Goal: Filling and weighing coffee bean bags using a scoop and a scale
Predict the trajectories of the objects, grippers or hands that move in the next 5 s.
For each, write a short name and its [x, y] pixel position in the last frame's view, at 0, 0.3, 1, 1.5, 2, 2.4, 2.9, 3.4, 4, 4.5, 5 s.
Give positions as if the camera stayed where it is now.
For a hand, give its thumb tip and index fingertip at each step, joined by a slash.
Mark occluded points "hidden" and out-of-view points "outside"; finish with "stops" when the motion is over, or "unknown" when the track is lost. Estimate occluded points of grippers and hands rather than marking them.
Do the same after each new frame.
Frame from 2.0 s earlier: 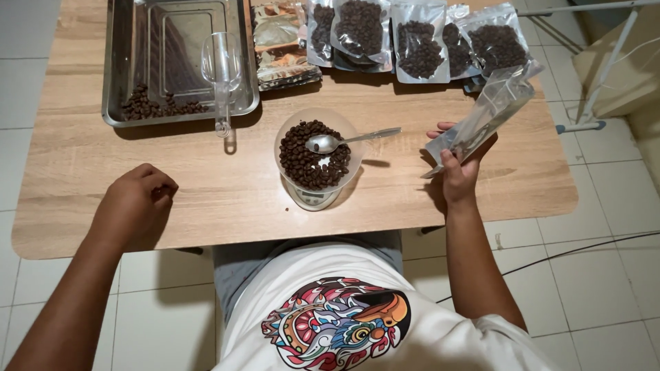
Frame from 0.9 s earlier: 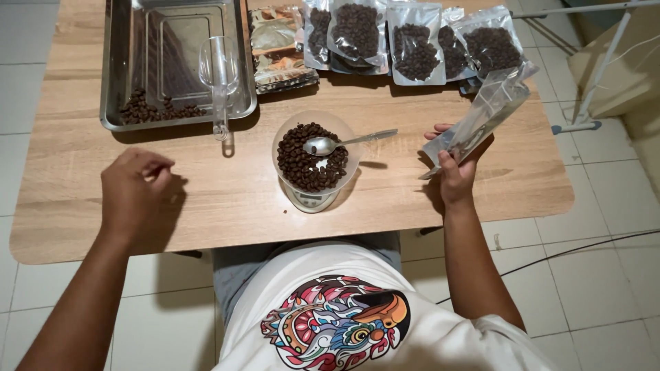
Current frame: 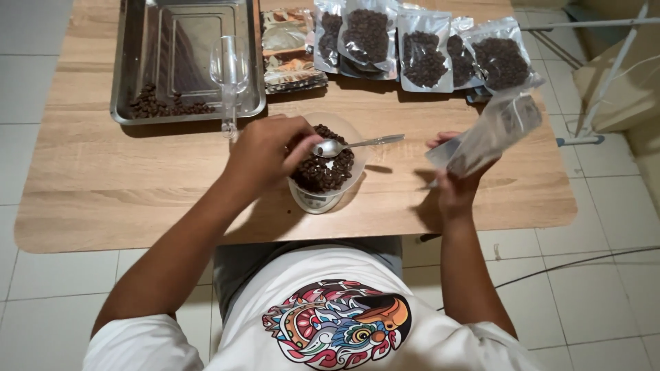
clear and silver zip pouch: [489, 134] [365, 211] [270, 208] [229, 177] [235, 183] [232, 184] [241, 172] [260, 173] [253, 171] [248, 171] [266, 170]
metal spoon: [357, 144] [357, 144] [357, 144] [357, 144] [365, 143] [364, 145] [377, 134] [368, 139] [379, 147] [372, 138] [339, 149]
left hand: [317, 147]/[314, 141] [359, 299]/[353, 146] [293, 246]/[304, 164] [251, 210]/[226, 141] [265, 195]/[249, 159] [262, 195]/[247, 157] [264, 199]/[249, 138] [283, 200]/[272, 134] [291, 196]/[259, 129] [284, 196]/[254, 131] [298, 197]/[271, 129]
right hand: [434, 169]/[478, 136] [347, 222]/[379, 165] [315, 241]/[313, 218] [386, 171]/[379, 157] [392, 133]/[378, 134] [384, 136]/[374, 142] [404, 130]/[393, 133] [405, 136]/[390, 137] [407, 136]/[395, 143] [405, 131]/[392, 135] [371, 154]/[358, 152]

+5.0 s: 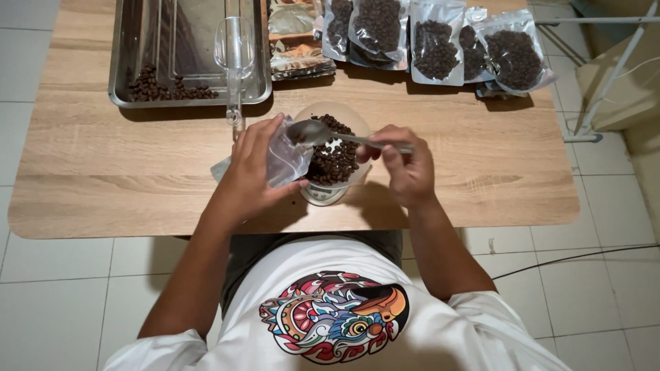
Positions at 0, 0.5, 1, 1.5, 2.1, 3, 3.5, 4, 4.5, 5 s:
metal spoon: [349, 138] [392, 133] [383, 124] [359, 139] [376, 138] [355, 134] [375, 134] [385, 124] [354, 138] [389, 153]
left hand: [306, 187]/[280, 115] [295, 185]/[265, 115] [297, 185]/[268, 113] [312, 188]/[288, 116] [300, 186]/[271, 115] [312, 189]/[287, 117] [304, 187]/[274, 115] [304, 187]/[276, 116] [312, 189]/[286, 117] [305, 187]/[276, 113]
right hand: [385, 145]/[370, 142] [415, 129]/[406, 135] [424, 117]/[406, 123] [401, 149]/[380, 146] [405, 129]/[394, 136] [400, 140]/[382, 139] [396, 129]/[389, 136] [424, 118]/[407, 124] [399, 151]/[379, 146] [424, 118]/[409, 134]

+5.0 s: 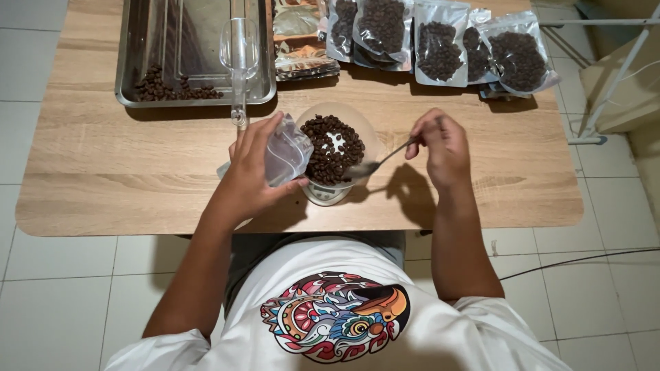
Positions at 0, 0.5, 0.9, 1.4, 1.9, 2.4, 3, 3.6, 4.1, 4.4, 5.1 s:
metal spoon: [392, 154] [363, 134] [365, 145] [382, 136] [377, 128] [358, 132] [369, 137] [371, 131] [385, 140] [372, 135] [374, 131]
left hand: [309, 187]/[281, 114] [305, 185]/[276, 113] [304, 185]/[275, 113] [305, 187]/[277, 114] [306, 186]/[278, 116] [314, 190]/[291, 118] [304, 185]/[277, 114] [314, 188]/[292, 117] [310, 187]/[283, 115] [311, 185]/[284, 114] [316, 188]/[294, 118]
right hand: [427, 119]/[413, 135] [397, 113]/[386, 126] [394, 110]/[385, 128] [426, 107]/[408, 122] [424, 110]/[403, 120] [413, 144]/[389, 137] [403, 117]/[388, 128] [422, 127]/[398, 127] [425, 112]/[408, 127] [402, 116]/[388, 127] [431, 127]/[404, 129]

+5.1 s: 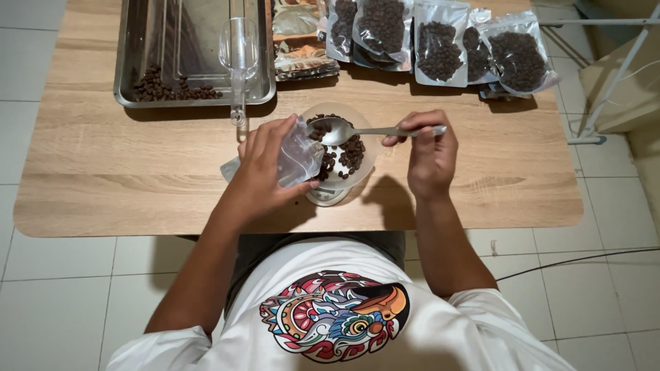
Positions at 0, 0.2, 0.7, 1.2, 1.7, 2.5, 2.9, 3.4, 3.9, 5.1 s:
clear and silver zip pouch: [288, 158] [287, 158] [280, 155] [282, 154] [285, 156] [278, 153] [288, 156] [289, 158] [263, 145] [293, 160]
metal spoon: [374, 131] [357, 131] [381, 140] [379, 123] [379, 123] [391, 126] [374, 133] [360, 134] [375, 130] [367, 139]
left hand: [316, 188]/[294, 117] [316, 188]/[293, 117] [310, 186]/[283, 114] [310, 185]/[287, 114] [315, 186]/[290, 114] [308, 184]/[283, 113] [317, 187]/[295, 116] [318, 187]/[293, 115] [293, 170]/[253, 108] [320, 186]/[296, 114]
right hand: [432, 127]/[404, 129] [405, 139]/[383, 136] [413, 114]/[401, 128] [429, 112]/[409, 118] [428, 133]/[406, 128] [438, 114]/[418, 121] [425, 139]/[403, 136] [416, 147]/[396, 139] [399, 118]/[392, 127] [417, 143]/[393, 139]

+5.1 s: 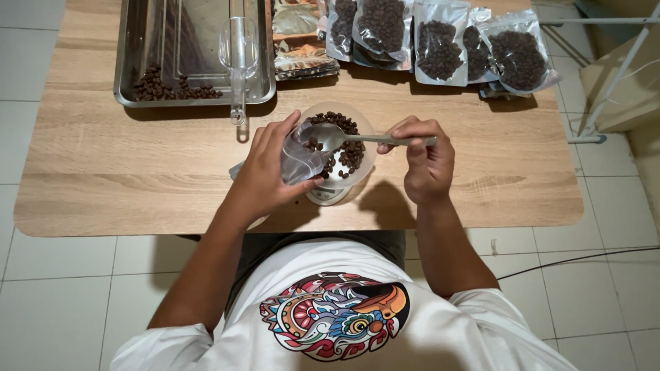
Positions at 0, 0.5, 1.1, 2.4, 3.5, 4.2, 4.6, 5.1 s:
clear and silver zip pouch: [294, 159] [289, 152] [285, 149] [289, 150] [296, 153] [295, 153] [252, 138] [286, 149]
metal spoon: [367, 138] [400, 129] [385, 125] [363, 137] [380, 132] [387, 121] [374, 154] [390, 125]
left hand: [320, 185]/[297, 113] [308, 182]/[290, 115] [296, 177]/[287, 115] [306, 180]/[293, 118] [313, 181]/[303, 117] [312, 182]/[300, 116] [277, 161]/[244, 102] [300, 177]/[288, 116]
right hand: [418, 142]/[393, 138] [452, 122]/[430, 127] [427, 109]/[410, 118] [389, 122]/[379, 130] [436, 131]/[410, 133] [448, 135]/[422, 128] [404, 120]/[394, 136] [444, 105]/[421, 115]

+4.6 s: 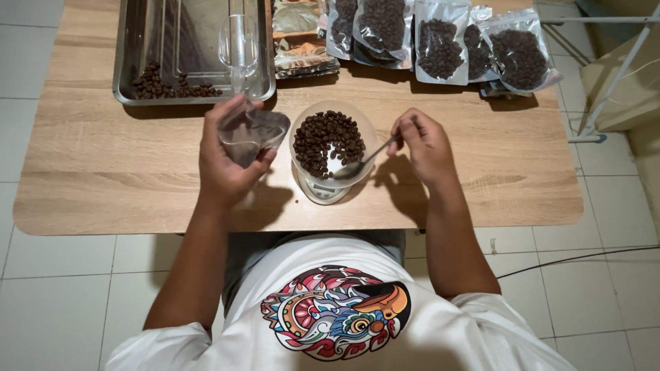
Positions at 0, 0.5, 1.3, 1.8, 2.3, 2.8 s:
clear and silver zip pouch: [252, 137] [286, 148] [287, 144] [286, 143] [296, 147] [290, 146]
metal spoon: [374, 154] [390, 125] [381, 146] [380, 128] [390, 123] [395, 125]
left hand: [277, 161]/[244, 101] [299, 177]/[288, 115] [309, 172]/[287, 111] [308, 170]/[286, 110] [316, 174]/[299, 111] [309, 174]/[290, 112]
right hand: [404, 120]/[394, 136] [445, 105]/[421, 115] [416, 112]/[404, 128] [418, 107]/[401, 118] [457, 114]/[424, 118] [446, 124]/[420, 125]

